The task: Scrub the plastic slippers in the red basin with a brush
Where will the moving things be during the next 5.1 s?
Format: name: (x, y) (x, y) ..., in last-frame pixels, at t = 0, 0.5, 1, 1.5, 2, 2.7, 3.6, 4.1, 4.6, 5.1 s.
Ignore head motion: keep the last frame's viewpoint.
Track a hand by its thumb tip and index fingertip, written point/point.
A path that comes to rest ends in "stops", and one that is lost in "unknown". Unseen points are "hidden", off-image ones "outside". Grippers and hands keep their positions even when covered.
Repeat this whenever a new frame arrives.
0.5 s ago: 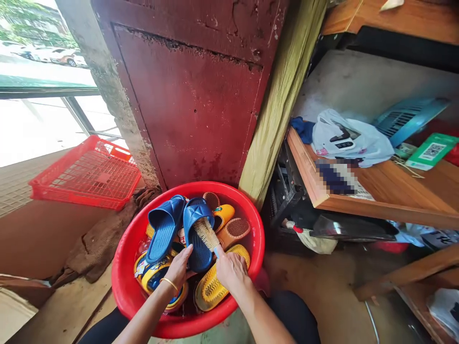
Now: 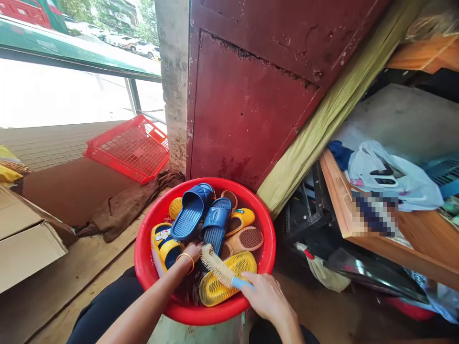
scrub brush with blue handle: (225, 273) (230, 259) (232, 252) (227, 235) (227, 248) (232, 230) (253, 224) (236, 223) (257, 222) (247, 224)
blue slide slipper: (219, 228) (220, 229) (220, 229) (221, 233) (221, 228) (226, 226) hidden hidden hidden (225, 218)
right hand: (242, 287)/(237, 283) (253, 268)/(248, 258) (246, 274)/(238, 260) (230, 254)/(227, 240) (234, 285)/(226, 259) (243, 262)/(236, 241) (248, 256)/(250, 235) (244, 252)/(243, 234) (257, 249)/(259, 234) (250, 252)/(251, 236)

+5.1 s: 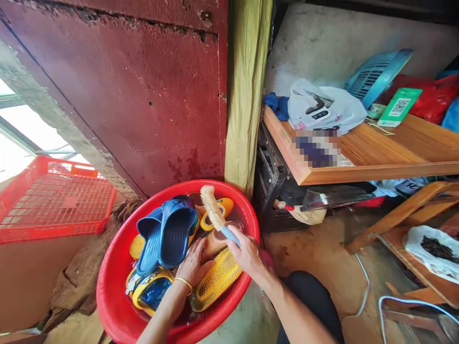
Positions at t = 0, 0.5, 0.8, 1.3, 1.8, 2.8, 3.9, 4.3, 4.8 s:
scrub brush with blue handle: (217, 217) (223, 219) (225, 216) (226, 221) (209, 235) (214, 251) (233, 213) (227, 253) (225, 240)
tan plastic sandal: (214, 244) (218, 245) (219, 241) (218, 259) (200, 255) (209, 244) (193, 236) (175, 222) (176, 224)
left hand: (211, 261)/(207, 241) (210, 261)/(200, 249) (209, 256)/(199, 241) (211, 276)/(205, 251) (200, 266)/(194, 245) (194, 257)/(182, 236) (173, 254)/(166, 237) (157, 243)/(172, 232) (174, 239)/(186, 231)
right hand: (230, 241)/(226, 226) (235, 242)/(231, 227) (236, 239)/(232, 224) (237, 244)/(232, 230) (226, 263)/(219, 246) (238, 275)/(226, 259) (242, 240)/(239, 225) (245, 267)/(239, 270) (241, 253)/(233, 251)

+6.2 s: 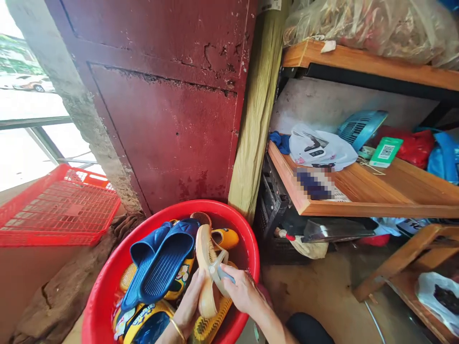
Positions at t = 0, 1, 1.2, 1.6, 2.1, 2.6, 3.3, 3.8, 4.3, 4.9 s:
scrub brush with blue handle: (219, 270) (215, 270) (213, 270) (216, 293) (214, 264) (215, 271) (216, 282) (211, 287) (212, 283) (215, 312)
tan plastic sandal: (208, 269) (205, 276) (202, 275) (202, 274) (202, 272) (203, 273) (202, 274) (202, 277) (202, 280) (200, 274)
left hand: (208, 269)/(214, 262) (205, 270)/(214, 274) (204, 269)/(212, 272) (203, 268)/(213, 273) (203, 270)/(209, 270) (204, 268)/(211, 272) (205, 269)/(212, 274) unknown
right hand: (225, 278)/(218, 266) (223, 285)/(219, 283) (218, 287)/(215, 286) (233, 320)/(225, 310) (221, 287)/(215, 273) (228, 286)/(222, 290) (232, 304)/(225, 301) (227, 304)/(221, 311) (225, 296)/(219, 299) (240, 334)/(235, 340)

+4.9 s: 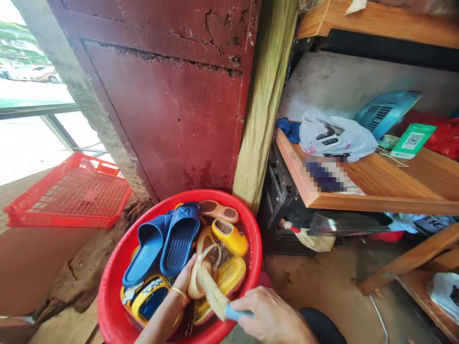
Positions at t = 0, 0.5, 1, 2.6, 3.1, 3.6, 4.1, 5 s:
scrub brush with blue handle: (216, 298) (214, 269) (241, 255) (238, 232) (250, 229) (239, 247) (234, 250) (238, 243)
tan plastic sandal: (204, 262) (203, 266) (203, 256) (156, 242) (162, 241) stops
yellow slipper with blue insole: (222, 288) (222, 288) (222, 288) (222, 288) (225, 291) (227, 289) (228, 287) (225, 277)
left hand: (202, 256)/(211, 265) (203, 257)/(212, 266) (199, 251)/(210, 258) (145, 242)/(129, 233) (223, 285)/(223, 269) (224, 303)/(218, 269) (219, 309)/(220, 270) (223, 294)/(214, 269)
right hand: (240, 321)/(235, 326) (228, 286)/(223, 289) (269, 269)/(256, 260) (252, 249)/(245, 241) (255, 239)/(252, 238) (244, 255)/(241, 254) (241, 261)/(238, 260) (247, 259)/(242, 256)

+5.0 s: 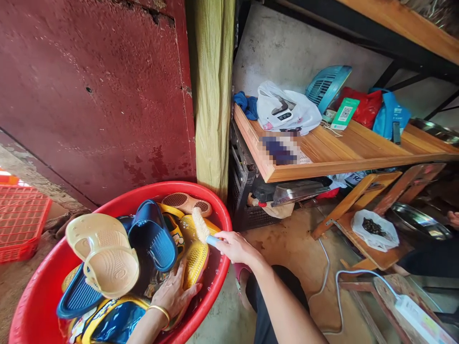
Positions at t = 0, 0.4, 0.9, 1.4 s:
scrub brush with blue handle: (204, 231) (203, 232) (207, 227) (165, 241)
yellow slipper with blue insole: (192, 269) (191, 272) (185, 281) hidden
left hand: (196, 283)/(184, 262) (195, 281)/(189, 257) (187, 267)/(191, 261) unknown
right hand: (215, 244)/(210, 243) (215, 246)/(210, 245) (217, 239)/(212, 240) (200, 257)/(192, 243)

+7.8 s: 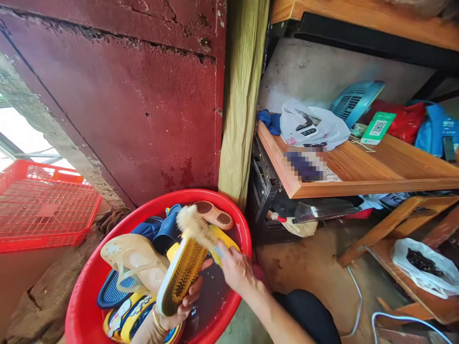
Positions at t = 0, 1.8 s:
scrub brush with blue handle: (204, 235) (241, 212)
right hand: (225, 263)/(217, 245) (247, 240)/(243, 226)

